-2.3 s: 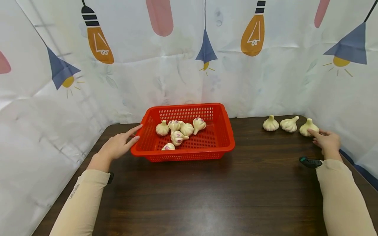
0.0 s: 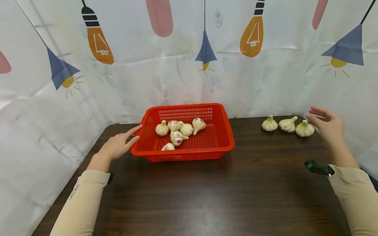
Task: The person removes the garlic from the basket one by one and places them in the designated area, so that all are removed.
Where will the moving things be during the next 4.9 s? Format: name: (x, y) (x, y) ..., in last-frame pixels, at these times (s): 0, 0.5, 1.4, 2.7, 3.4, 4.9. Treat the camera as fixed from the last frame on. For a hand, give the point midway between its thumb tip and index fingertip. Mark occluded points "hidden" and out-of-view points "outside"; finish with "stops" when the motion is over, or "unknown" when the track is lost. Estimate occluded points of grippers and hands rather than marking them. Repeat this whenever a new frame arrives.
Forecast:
right hand: (306, 111) (272, 99) (218, 99) (192, 122) (194, 125) (195, 121)

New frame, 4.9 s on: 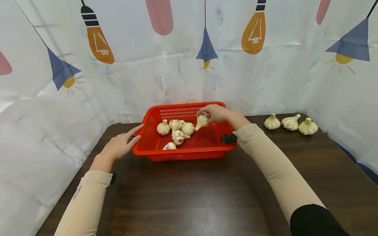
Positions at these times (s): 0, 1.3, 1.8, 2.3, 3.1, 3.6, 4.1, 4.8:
white garlic bulb: (202, 121) (222, 109) (244, 112) (258, 119) (271, 130) stops
right hand: (196, 120) (219, 109) (242, 113) (256, 118) (269, 129) (272, 131) stops

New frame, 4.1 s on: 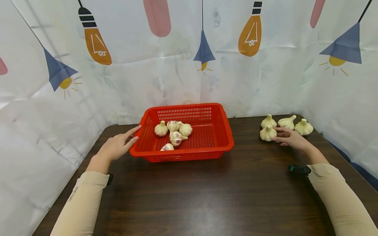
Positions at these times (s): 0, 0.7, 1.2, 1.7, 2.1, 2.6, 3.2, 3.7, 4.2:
right hand: (270, 133) (270, 133) (276, 121) (264, 110) (242, 106) (218, 106) (194, 107) (179, 119) (177, 127)

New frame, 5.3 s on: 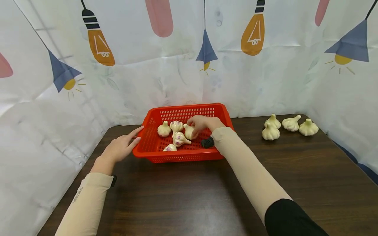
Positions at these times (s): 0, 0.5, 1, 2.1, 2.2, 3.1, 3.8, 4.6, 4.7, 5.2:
white garlic bulb: (191, 132) (192, 130) (193, 124) (223, 119) (227, 118) (275, 118) (292, 126) (289, 133) stops
right hand: (182, 132) (184, 130) (187, 124) (220, 119) (225, 118) (273, 118) (294, 127) (291, 133) stops

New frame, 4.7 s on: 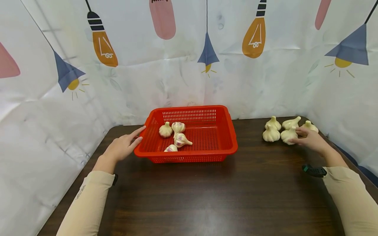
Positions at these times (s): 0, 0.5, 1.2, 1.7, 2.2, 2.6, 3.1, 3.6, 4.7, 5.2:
right hand: (290, 135) (291, 135) (297, 129) (280, 115) (248, 109) (226, 107) (201, 112) (182, 121) (171, 140) (173, 136)

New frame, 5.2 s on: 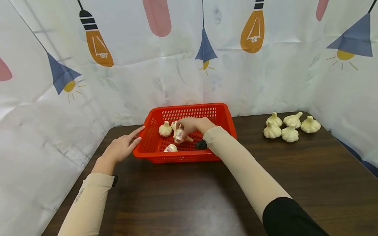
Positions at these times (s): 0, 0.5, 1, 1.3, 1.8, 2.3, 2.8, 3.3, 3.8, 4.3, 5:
purple-streaked garlic bulb: (180, 136) (181, 131) (184, 128) (190, 125) (207, 122) (229, 118) (248, 117) (269, 118) (296, 118) (312, 125) (314, 137)
right hand: (172, 135) (172, 131) (176, 127) (182, 126) (199, 124) (222, 118) (241, 116) (263, 116) (291, 115) (306, 122) (309, 135)

